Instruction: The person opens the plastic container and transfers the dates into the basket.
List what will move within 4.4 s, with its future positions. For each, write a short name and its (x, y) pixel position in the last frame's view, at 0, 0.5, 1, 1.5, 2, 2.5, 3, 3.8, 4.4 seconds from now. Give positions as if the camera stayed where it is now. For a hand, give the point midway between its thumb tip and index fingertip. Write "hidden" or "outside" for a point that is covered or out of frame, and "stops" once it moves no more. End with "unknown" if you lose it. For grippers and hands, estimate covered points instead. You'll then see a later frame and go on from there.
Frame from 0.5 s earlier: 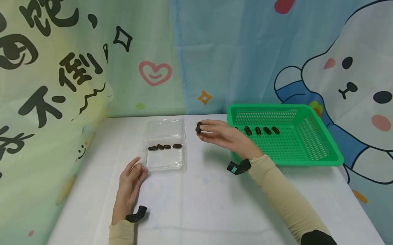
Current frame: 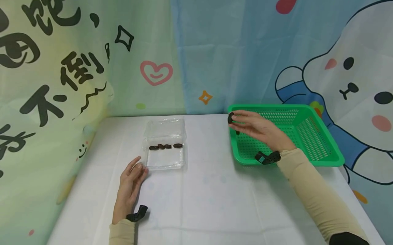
dark brown date: (230, 118) (240, 125) (240, 136) (239, 140) stops
right hand: (243, 123) (245, 125) (244, 132) (242, 137) (241, 138) (243, 134) (239, 124) (206, 133) (169, 146)

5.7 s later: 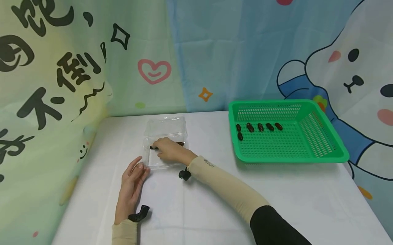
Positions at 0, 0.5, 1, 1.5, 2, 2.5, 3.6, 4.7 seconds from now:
dark brown date: hidden hidden hidden hidden (165, 152) (174, 150) (231, 122) (254, 137)
right hand: (161, 150) (163, 149) (168, 153) (169, 156) (171, 155) (177, 149) (235, 120) (257, 132)

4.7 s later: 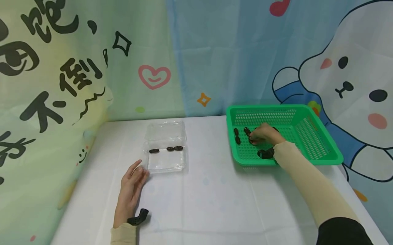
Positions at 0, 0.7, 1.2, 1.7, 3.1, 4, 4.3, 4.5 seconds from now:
right hand: (254, 136) (253, 136) (253, 132) (245, 122) (181, 137) (162, 151) stops

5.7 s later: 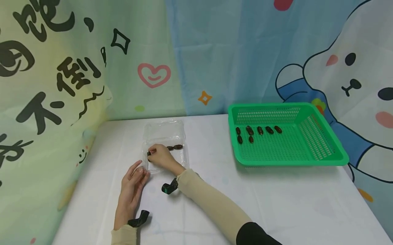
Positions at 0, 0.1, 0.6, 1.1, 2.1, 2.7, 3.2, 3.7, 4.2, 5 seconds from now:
dark brown date: (149, 156) (149, 156) (148, 160) (146, 157) (167, 137) (202, 131) (230, 126) (244, 128) (253, 131) (264, 139)
right hand: (156, 153) (155, 153) (153, 156) (151, 152) (175, 132) (209, 126) (237, 121) (250, 123) (258, 126) (266, 134)

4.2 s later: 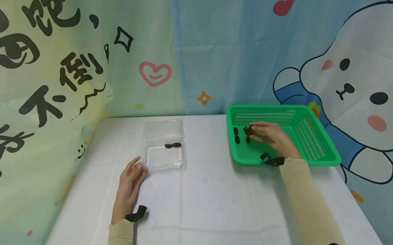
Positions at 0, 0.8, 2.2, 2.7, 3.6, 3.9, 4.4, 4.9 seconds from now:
dark brown date: (250, 131) (261, 139) stops
right hand: (255, 126) (263, 134) (261, 130) (239, 116) (198, 136) (184, 141) (173, 147) (172, 146)

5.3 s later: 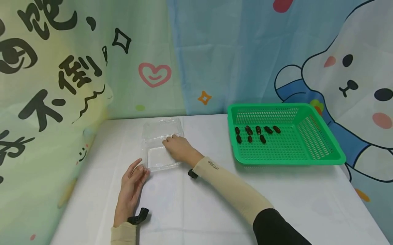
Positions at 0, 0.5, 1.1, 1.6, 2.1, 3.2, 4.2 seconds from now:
dark brown date: hidden hidden (166, 147) (162, 142) (169, 138) (212, 123) (263, 129)
right hand: (173, 145) (173, 145) (173, 146) (170, 142) (175, 138) (218, 121) (265, 126)

